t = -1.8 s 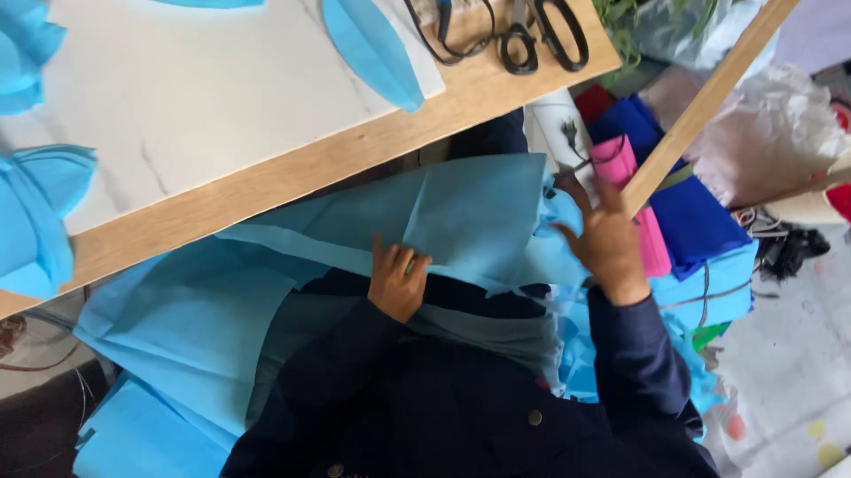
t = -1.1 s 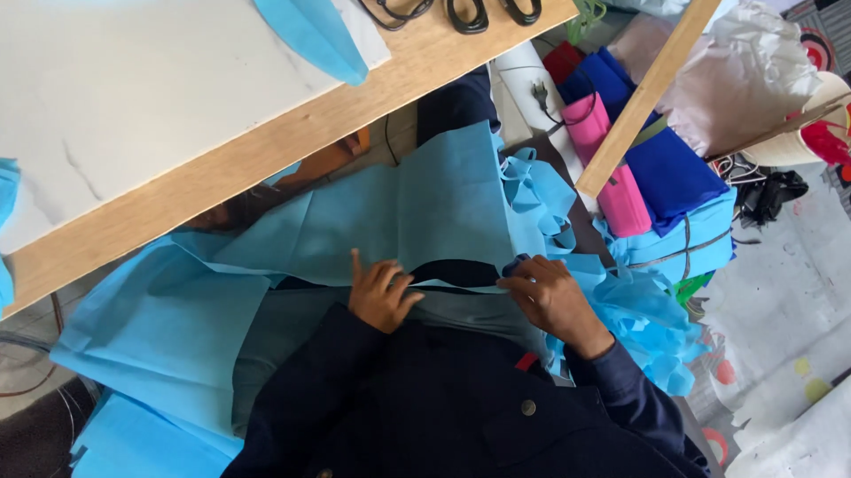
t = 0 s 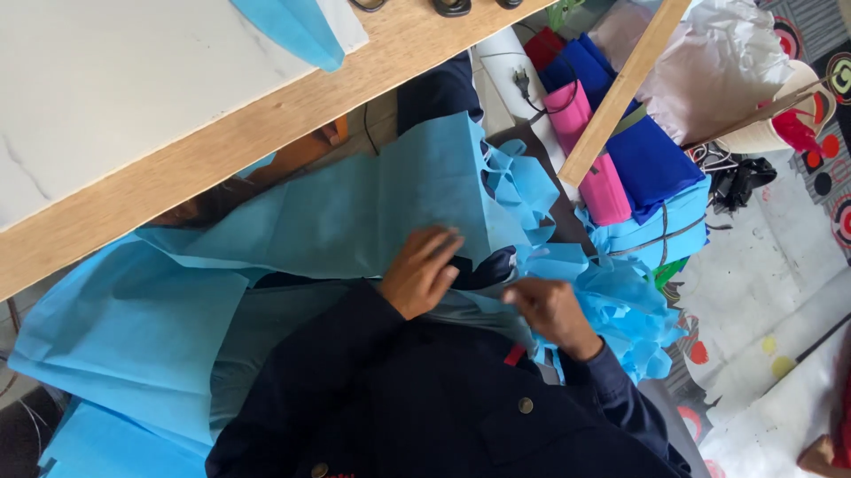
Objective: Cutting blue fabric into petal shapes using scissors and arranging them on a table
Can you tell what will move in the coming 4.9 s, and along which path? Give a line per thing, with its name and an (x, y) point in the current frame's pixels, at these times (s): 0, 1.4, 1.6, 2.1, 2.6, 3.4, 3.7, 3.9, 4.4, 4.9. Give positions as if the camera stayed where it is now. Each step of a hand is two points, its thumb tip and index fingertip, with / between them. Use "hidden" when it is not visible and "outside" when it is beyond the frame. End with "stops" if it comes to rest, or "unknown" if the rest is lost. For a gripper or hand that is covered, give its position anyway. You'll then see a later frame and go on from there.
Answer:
large light blue fabric sheet: (372, 223) (391, 216) (389, 216) (383, 209) (386, 219) (393, 219) (395, 220) (388, 203) (390, 215) (389, 213)
left hand: (455, 268)/(464, 240) (408, 145)/(409, 134) (404, 153)/(396, 149) (374, 165)/(363, 141) (362, 170)/(366, 164) (372, 178)/(371, 181) (404, 174)/(421, 135) (443, 195)/(454, 159) (396, 156)/(400, 140) (380, 156)/(383, 163)
right hand: (499, 292)/(505, 301) (475, 135)/(469, 111) (475, 145)/(480, 142) (475, 150)/(480, 144) (488, 157)/(484, 151) (502, 171)/(481, 169) (520, 156)/(514, 128) (479, 143)/(477, 150) (480, 153)/(462, 150) (490, 151)/(474, 152)

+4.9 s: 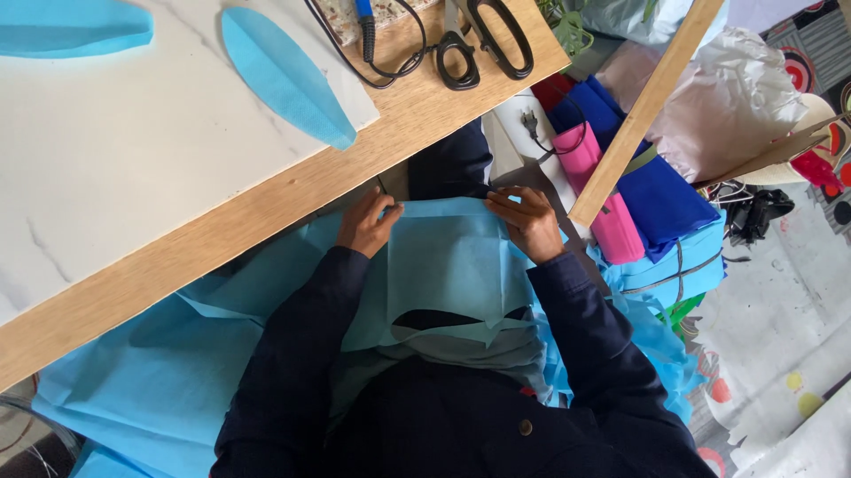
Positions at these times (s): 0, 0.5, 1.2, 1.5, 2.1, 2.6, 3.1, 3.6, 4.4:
large light blue fabric sheet: (402, 264) (404, 271) (411, 274) (413, 279) (413, 276) (405, 270) (395, 288) (389, 297) (389, 290)
left hand: (393, 206)/(395, 213) (399, 219)/(399, 224) (411, 235)/(426, 221) (445, 241)/(449, 207) (421, 231)/(410, 222) (426, 223)/(420, 203) (412, 228)/(402, 231) (391, 245)/(387, 238) (377, 243)/(367, 239)
right hand: (502, 203)/(487, 205) (505, 210)/(494, 216) (514, 243)/(490, 227) (456, 242)/(466, 204) (501, 225)/(488, 226) (495, 219)/(496, 218) (525, 217)/(527, 214) (529, 216)/(530, 213) (520, 207)/(523, 198)

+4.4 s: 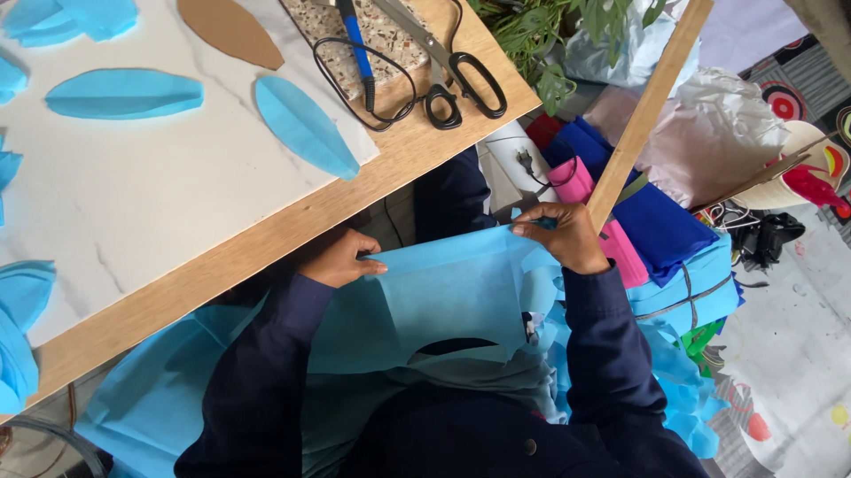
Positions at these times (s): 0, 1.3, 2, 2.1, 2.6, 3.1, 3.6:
left hand: (385, 270)/(377, 266) (411, 248)/(402, 245) (421, 254)/(418, 259) (417, 255)/(413, 262) (419, 260)/(415, 255) (492, 295)/(466, 255) (466, 288)/(433, 260)
right hand: (509, 227)/(512, 220) (502, 240)/(498, 227) (441, 281)/(449, 244) (442, 286)/(452, 247) (483, 293)/(491, 257) (487, 298)/(489, 257) (475, 294)/(486, 257)

